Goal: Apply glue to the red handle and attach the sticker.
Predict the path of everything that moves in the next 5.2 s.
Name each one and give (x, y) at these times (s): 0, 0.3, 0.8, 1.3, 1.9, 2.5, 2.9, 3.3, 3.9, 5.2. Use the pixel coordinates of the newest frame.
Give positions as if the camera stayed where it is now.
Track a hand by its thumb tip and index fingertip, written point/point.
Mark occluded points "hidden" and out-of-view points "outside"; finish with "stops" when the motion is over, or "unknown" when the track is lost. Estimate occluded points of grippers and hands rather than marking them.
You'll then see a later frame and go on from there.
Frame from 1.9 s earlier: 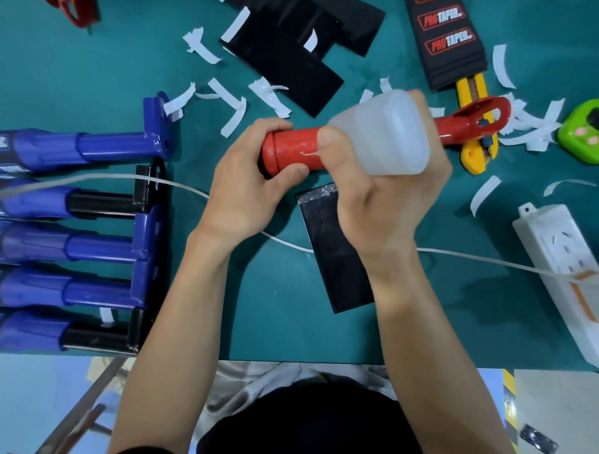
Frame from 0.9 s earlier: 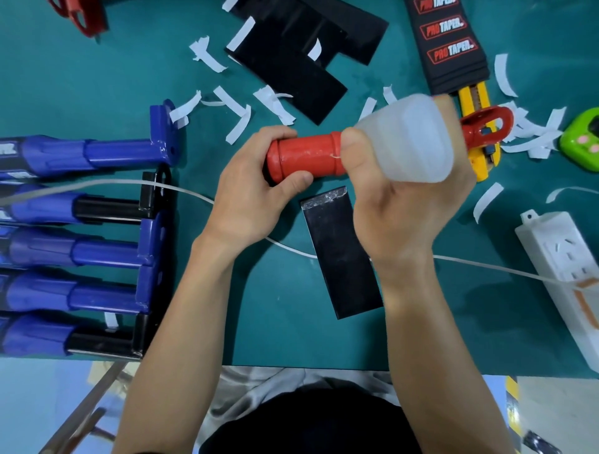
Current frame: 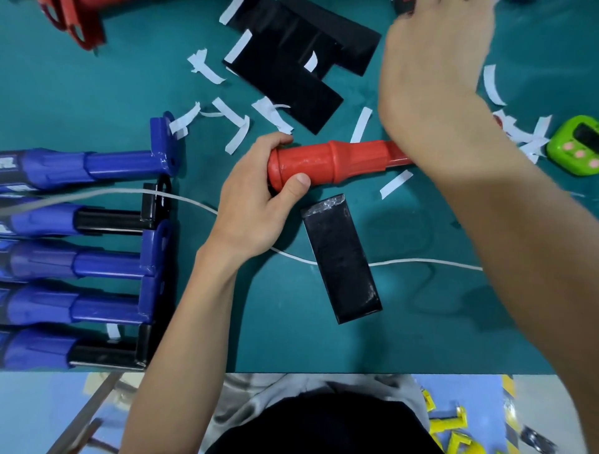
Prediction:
black ProTaper sticker: (342, 259) (342, 259) (332, 240) (341, 244) (314, 225) stops
left hand: (302, 175)/(287, 143) (304, 178)/(284, 136) (295, 184)/(291, 145) (288, 194)/(291, 149) (277, 203)/(291, 149) (276, 195)/(292, 147) (280, 176)/(293, 150) (283, 170)/(292, 148) (282, 170)/(292, 148) (285, 151)/(290, 151)

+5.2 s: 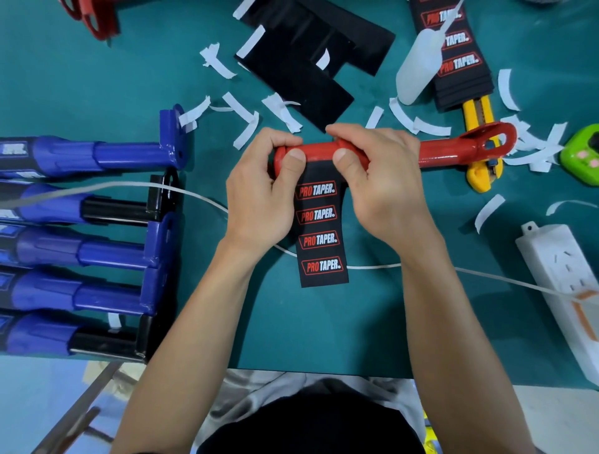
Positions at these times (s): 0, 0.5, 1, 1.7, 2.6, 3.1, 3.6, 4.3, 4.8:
red plastic handle: (393, 155) (394, 154) (399, 155) (388, 180) (335, 219) (426, 115) (288, 160) (290, 165) (289, 167)
black ProTaper sticker: (320, 224) (321, 222) (313, 205) (317, 162) (303, 132) (441, 85) (362, 165) (356, 162) (354, 162)
left hand: (294, 148)/(299, 148) (302, 149)/(299, 148) (303, 166)/(287, 121) (321, 195)/(299, 140) (293, 134)/(329, 158) (403, 143)/(419, 113) (405, 200)/(425, 165) (354, 184)/(341, 141) (351, 177)/(343, 142)
right hand: (346, 145)/(335, 125) (360, 157)/(348, 139) (378, 175)/(372, 148) (366, 190)/(369, 162) (331, 175)/(305, 226) (503, 82)/(478, 37) (379, 193)/(374, 144) (367, 178)/(375, 185) (367, 175)/(373, 181)

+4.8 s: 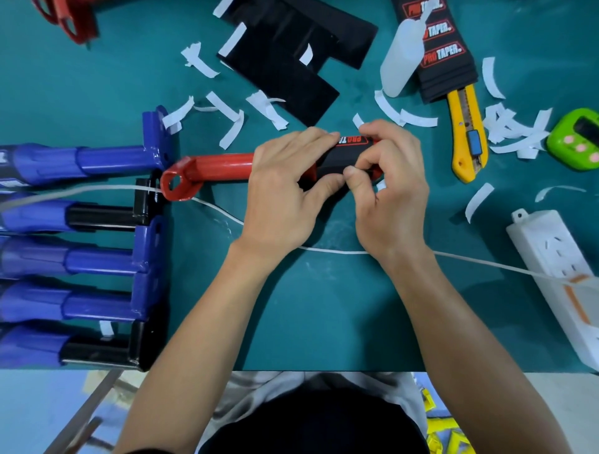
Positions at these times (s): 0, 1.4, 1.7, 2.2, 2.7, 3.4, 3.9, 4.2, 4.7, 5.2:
left hand: (339, 172)/(330, 137) (324, 165)/(332, 141) (326, 167)/(334, 144) (343, 174)/(333, 143) (338, 165)/(334, 143) (321, 156)/(321, 132) (334, 188)/(327, 134) (335, 187)/(325, 139) stops
right hand: (355, 170)/(361, 175) (364, 185)/(377, 181) (371, 173)/(374, 177) (371, 171)/(375, 174) (367, 169)/(373, 151) (366, 162)/(356, 138) (367, 160)/(356, 138) (372, 147)/(359, 129) (356, 180)/(350, 141) (366, 175)/(371, 154)

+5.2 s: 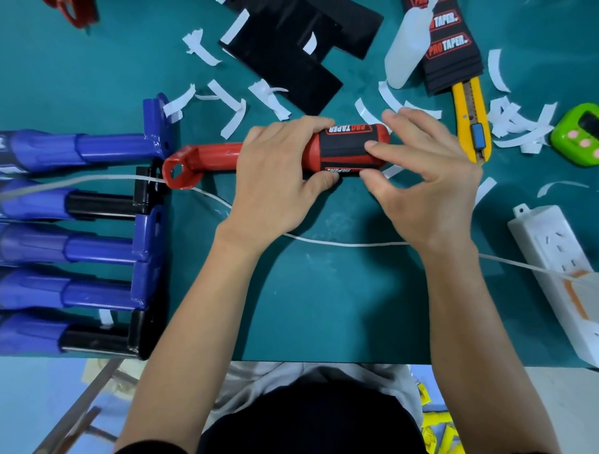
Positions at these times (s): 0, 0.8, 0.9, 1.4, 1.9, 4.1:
translucent glue bottle: (408, 47) (408, 47) (408, 45) (445, 115) (452, 102) (428, 157)
right hand: (368, 167)/(374, 146) (417, 80)/(455, 20) (398, 69)/(421, 19) (424, 127)/(453, 97) (433, 123)/(443, 104) (384, 141)/(395, 146)

